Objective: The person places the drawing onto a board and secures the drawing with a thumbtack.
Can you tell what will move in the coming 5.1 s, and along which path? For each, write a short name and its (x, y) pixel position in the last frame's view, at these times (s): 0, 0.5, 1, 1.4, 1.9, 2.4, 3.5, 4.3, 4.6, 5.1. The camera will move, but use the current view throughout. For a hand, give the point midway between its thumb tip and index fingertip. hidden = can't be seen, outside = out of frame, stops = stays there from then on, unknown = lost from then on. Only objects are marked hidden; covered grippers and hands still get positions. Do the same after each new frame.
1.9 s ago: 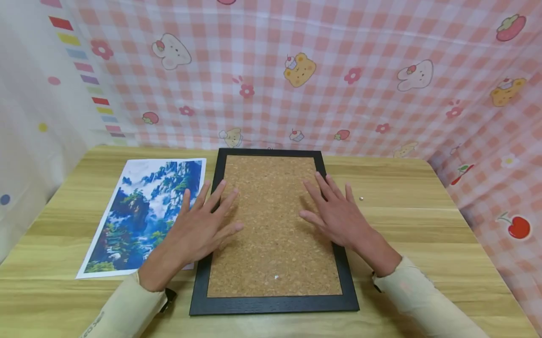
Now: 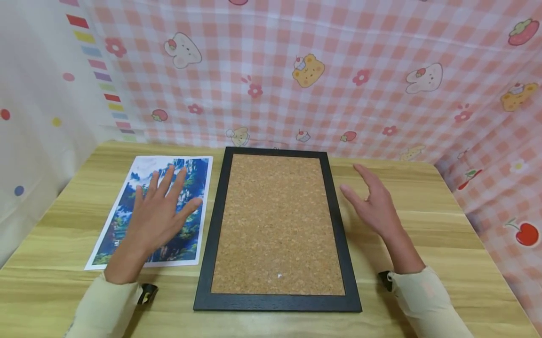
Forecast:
blue mountain landscape drawing: (155, 209) (155, 209) (155, 209) (155, 209) (155, 209) (155, 209) (157, 207) (162, 203) (161, 200) (160, 197)
left hand: (195, 182) (179, 179) (157, 180) (146, 185) (131, 188) (130, 193) (132, 205) (134, 193) (130, 187) (123, 187)
right hand: (343, 174) (351, 175) (356, 177) (358, 180) (360, 184) (361, 187) (360, 195) (360, 198) (361, 196) (363, 194)

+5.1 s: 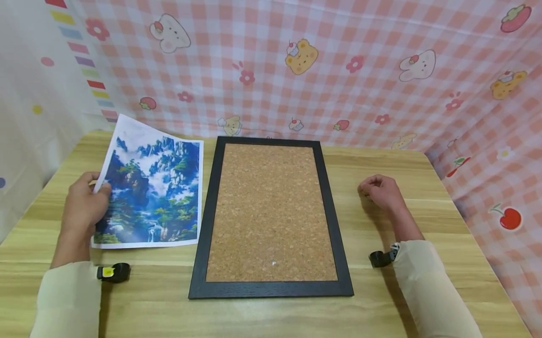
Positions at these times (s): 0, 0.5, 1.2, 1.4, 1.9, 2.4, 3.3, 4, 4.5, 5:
blue mountain landscape drawing: (151, 189) (149, 185) (150, 182) (151, 182) (154, 181) (154, 182) (158, 187) (164, 194) (171, 197) (176, 199)
left hand: (112, 179) (108, 180) (110, 177) (113, 176) (114, 171) (115, 170) (120, 169) (130, 168) (137, 169) (143, 171)
right hand: (356, 184) (353, 183) (351, 185) (351, 184) (349, 181) (351, 174) (347, 165) (344, 163) (341, 162) (339, 163)

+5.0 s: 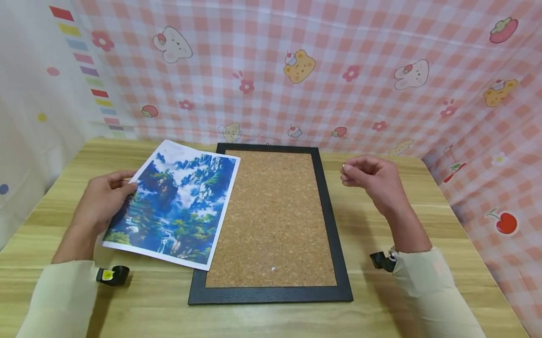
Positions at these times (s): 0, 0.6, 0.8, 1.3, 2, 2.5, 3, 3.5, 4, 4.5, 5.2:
blue mountain landscape drawing: (175, 204) (178, 206) (180, 206) (183, 208) (195, 209) (204, 210) (208, 210) (213, 211) (219, 211) (226, 210) (233, 210)
left hand: (142, 176) (147, 181) (149, 182) (154, 184) (165, 185) (172, 188) (175, 192) (179, 193) (184, 194) (190, 196) (196, 196)

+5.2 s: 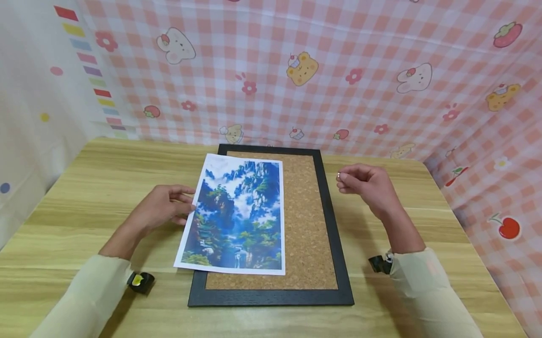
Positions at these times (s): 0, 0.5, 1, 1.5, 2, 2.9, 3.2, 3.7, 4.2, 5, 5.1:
blue mountain landscape drawing: (235, 211) (241, 212) (243, 213) (246, 212) (249, 212) (258, 210) (262, 212) stops
small metal thumbtack: (338, 175) (335, 175) (333, 171) (328, 171) (319, 170) (308, 166) (303, 164) (294, 163) (285, 161) (276, 155) (274, 155)
left hand: (198, 197) (203, 199) (205, 200) (208, 200) (211, 200) (220, 200) (223, 201) stops
right hand: (334, 175) (332, 174) (330, 171) (325, 172) (317, 170) (306, 166) (302, 164) (293, 163) (283, 161) (275, 155) (274, 155)

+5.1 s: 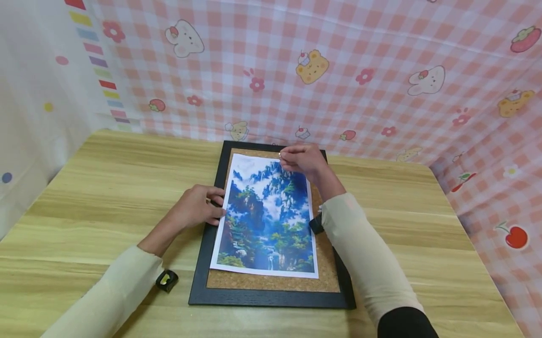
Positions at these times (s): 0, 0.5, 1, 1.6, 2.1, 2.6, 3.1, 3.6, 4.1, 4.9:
small metal thumbtack: (279, 154) (275, 156) (274, 156) (272, 159) stops

